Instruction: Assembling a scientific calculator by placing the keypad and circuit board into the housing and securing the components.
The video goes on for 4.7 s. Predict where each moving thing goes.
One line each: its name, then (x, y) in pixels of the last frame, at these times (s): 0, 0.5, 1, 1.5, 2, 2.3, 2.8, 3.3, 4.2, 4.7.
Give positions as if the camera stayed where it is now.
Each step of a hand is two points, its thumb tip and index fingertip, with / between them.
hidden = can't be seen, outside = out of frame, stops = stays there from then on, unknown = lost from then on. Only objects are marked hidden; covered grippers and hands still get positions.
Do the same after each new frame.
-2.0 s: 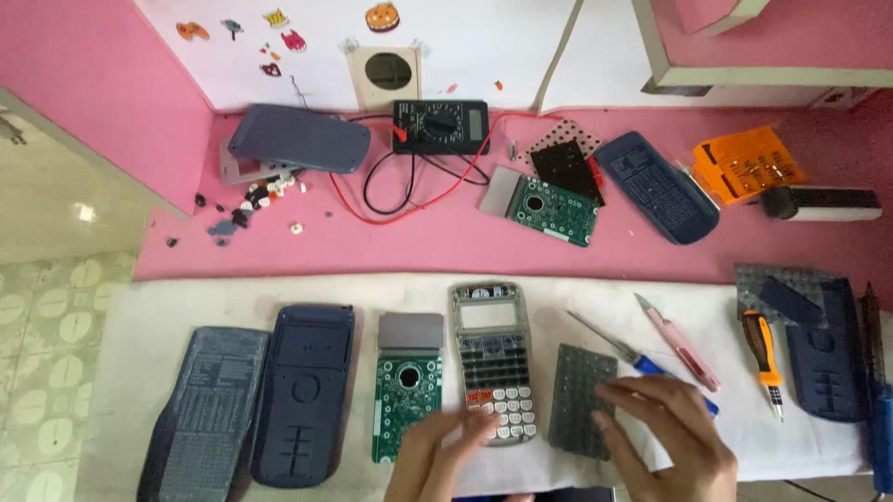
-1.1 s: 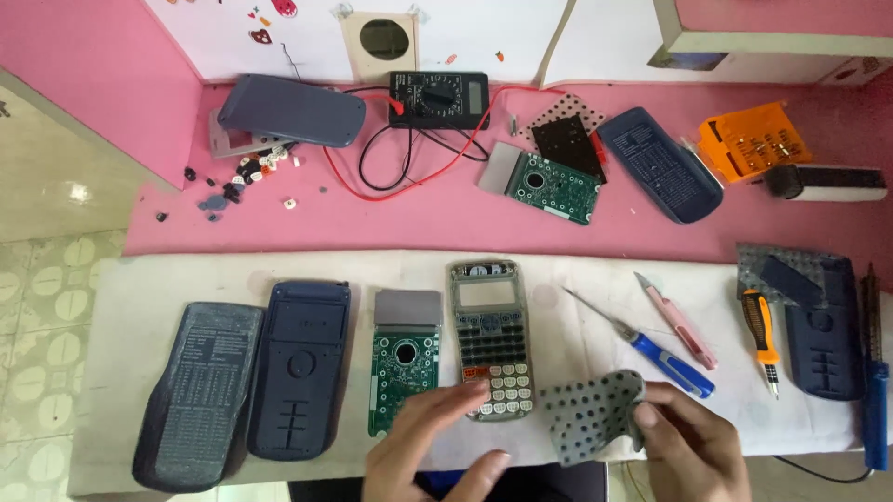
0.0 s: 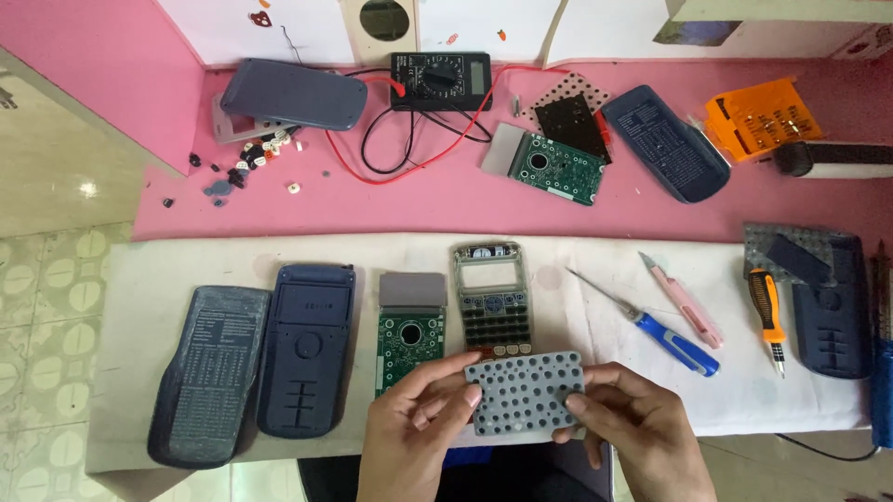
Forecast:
gray dotted rubber keypad membrane: (526, 393) (514, 385) (512, 360) (501, 346) stops
left hand: (478, 389)/(479, 353) (493, 367)/(522, 336) (474, 324)/(491, 304) (473, 307)/(483, 299) (470, 300)/(480, 293) (467, 300)/(478, 290) (469, 298)/(475, 293) (468, 302)/(475, 295) (467, 306)/(478, 299) (476, 309)/(478, 302)
right hand: (571, 400)/(566, 386) (548, 426)/(565, 379) (531, 356)/(533, 341) (531, 324)/(527, 312) (531, 306)/(525, 293) (529, 301)/(525, 297) (529, 302)/(530, 301) (528, 302)/(531, 298) (524, 307)/(519, 292) (522, 306)/(515, 292)

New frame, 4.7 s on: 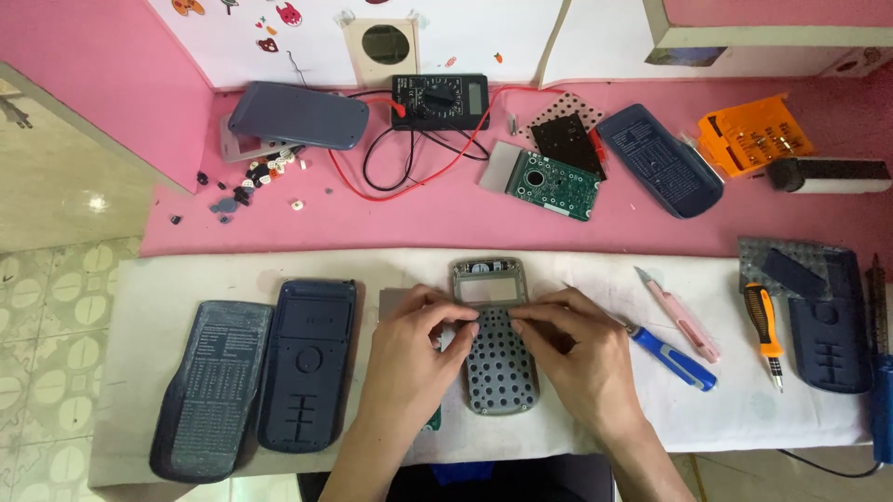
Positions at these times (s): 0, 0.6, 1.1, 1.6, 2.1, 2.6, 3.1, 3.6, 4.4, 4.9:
left hand: (474, 327)/(476, 320) (469, 317)/(469, 317) (472, 326)/(474, 311) (467, 325)/(471, 314) (457, 327)/(464, 313) (463, 328)/(470, 314) (466, 337)/(478, 322) (471, 356)/(472, 340) (478, 379)/(480, 357) (474, 382)/(481, 364)
right hand: (520, 325)/(513, 311) (520, 318)/(516, 312) (520, 325)/(508, 303) (517, 327)/(509, 312) (517, 324)/(507, 310) (520, 327)/(516, 312) (526, 335)/(524, 318) (525, 362)/(518, 340) (518, 371)/(513, 347) (523, 373)/(517, 343)

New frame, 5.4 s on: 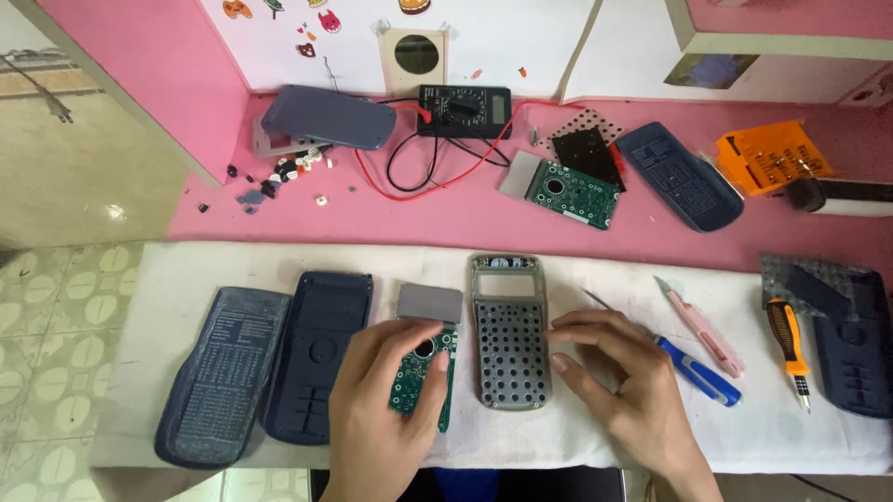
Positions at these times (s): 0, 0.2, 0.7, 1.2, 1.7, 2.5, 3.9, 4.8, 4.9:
green circuit board with LCD: (424, 358) (424, 358) (435, 347) (386, 381) (492, 363) (537, 341) (517, 337) stops
left hand: (441, 356)/(440, 327) (458, 347)/(428, 302) (463, 315)/(442, 277) (347, 320)/(392, 273) (520, 307)/(499, 261) (560, 285)/(529, 261) (499, 276)/(505, 265) (501, 284)/(507, 275) (500, 282)/(505, 275)
right hand: (556, 358)/(544, 342) (560, 355)/(548, 337) (563, 351)/(552, 336) (564, 349)/(553, 337) (566, 352)/(558, 336) (551, 361)/(553, 370) (537, 357)/(545, 349) (539, 359)/(550, 358) (538, 359)/(550, 354)

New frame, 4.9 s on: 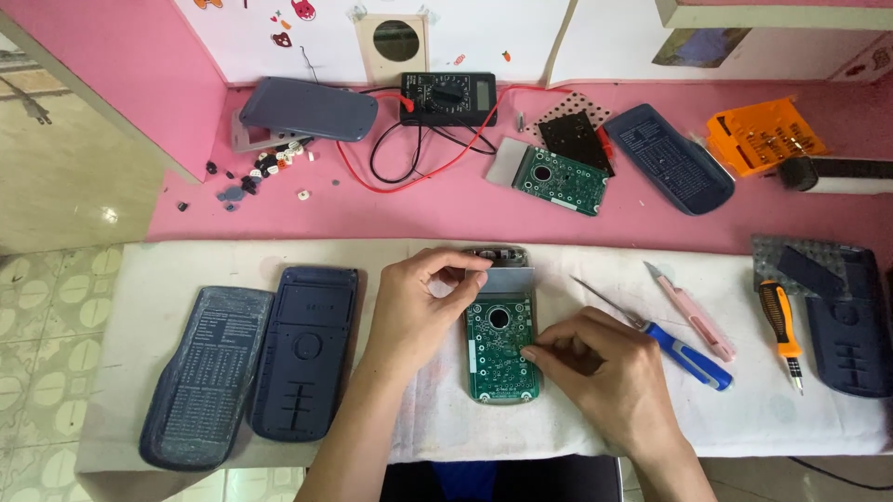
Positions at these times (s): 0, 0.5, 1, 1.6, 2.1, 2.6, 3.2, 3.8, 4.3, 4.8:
left hand: (484, 277)/(489, 269) (480, 278)/(490, 255) (485, 303)/(475, 272) (536, 400)/(507, 340) stops
right hand: (525, 353)/(538, 348) (529, 354)/(525, 317) (545, 315)/(540, 282) (522, 272)/(530, 263) (525, 278)/(522, 261) (507, 281)/(501, 264) (500, 288)/(501, 267) (506, 284)/(502, 276) (508, 295)/(506, 291) (520, 287)/(522, 273)

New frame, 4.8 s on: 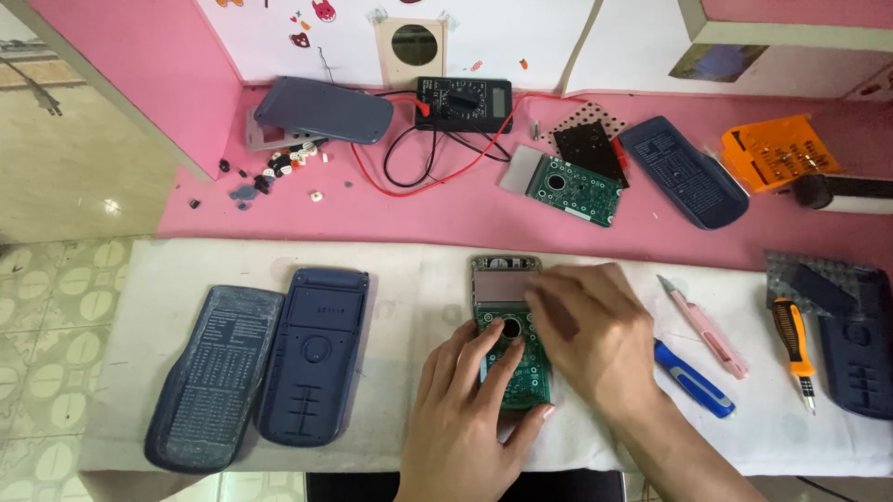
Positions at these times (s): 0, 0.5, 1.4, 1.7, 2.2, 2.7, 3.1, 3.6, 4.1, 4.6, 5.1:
left hand: (549, 403)/(520, 343) (550, 403)/(521, 343) (549, 403)/(520, 343) (553, 404)/(522, 343) (554, 402)/(524, 341) (556, 402)/(523, 340) (559, 403)/(523, 340) (559, 402)/(524, 340) (559, 402)/(524, 340) (560, 414)/(523, 340) (504, 383)/(505, 331)
right hand: (532, 292)/(535, 278) (531, 282)/(532, 267) (543, 275)/(540, 276) (555, 274)/(547, 275) (546, 280)/(535, 272) (547, 275)/(528, 268) (540, 280)/(526, 266) (532, 286)/(525, 265) (542, 288)/(534, 283) (540, 285)/(535, 284) (538, 323)/(536, 299)

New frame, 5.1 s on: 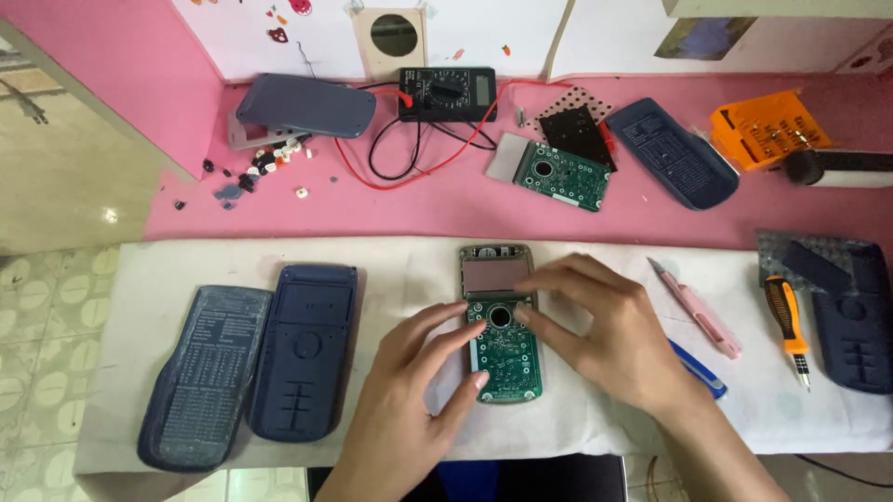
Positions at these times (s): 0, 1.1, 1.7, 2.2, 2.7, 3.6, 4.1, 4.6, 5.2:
pink craft knife: (695, 308) (695, 308) (701, 308) (573, 340) (551, 323) (537, 330) (540, 334) (569, 304) (512, 300)
left hand: (483, 375)/(483, 323) (482, 373)/(480, 336) (513, 409)/(487, 307) (522, 399)/(507, 309) (509, 398)/(487, 310) (498, 397)/(473, 300) (498, 389)/(470, 295) (483, 353)/(465, 275) (481, 293)/(482, 287)
right hand: (517, 314)/(515, 290) (535, 373)/(542, 370) (695, 319)/(703, 304) (589, 355)/(572, 328) (565, 338)/(555, 307) (558, 346)/(532, 317) (558, 349)/(524, 319) (570, 312)/(550, 292) (493, 300)/(499, 294)

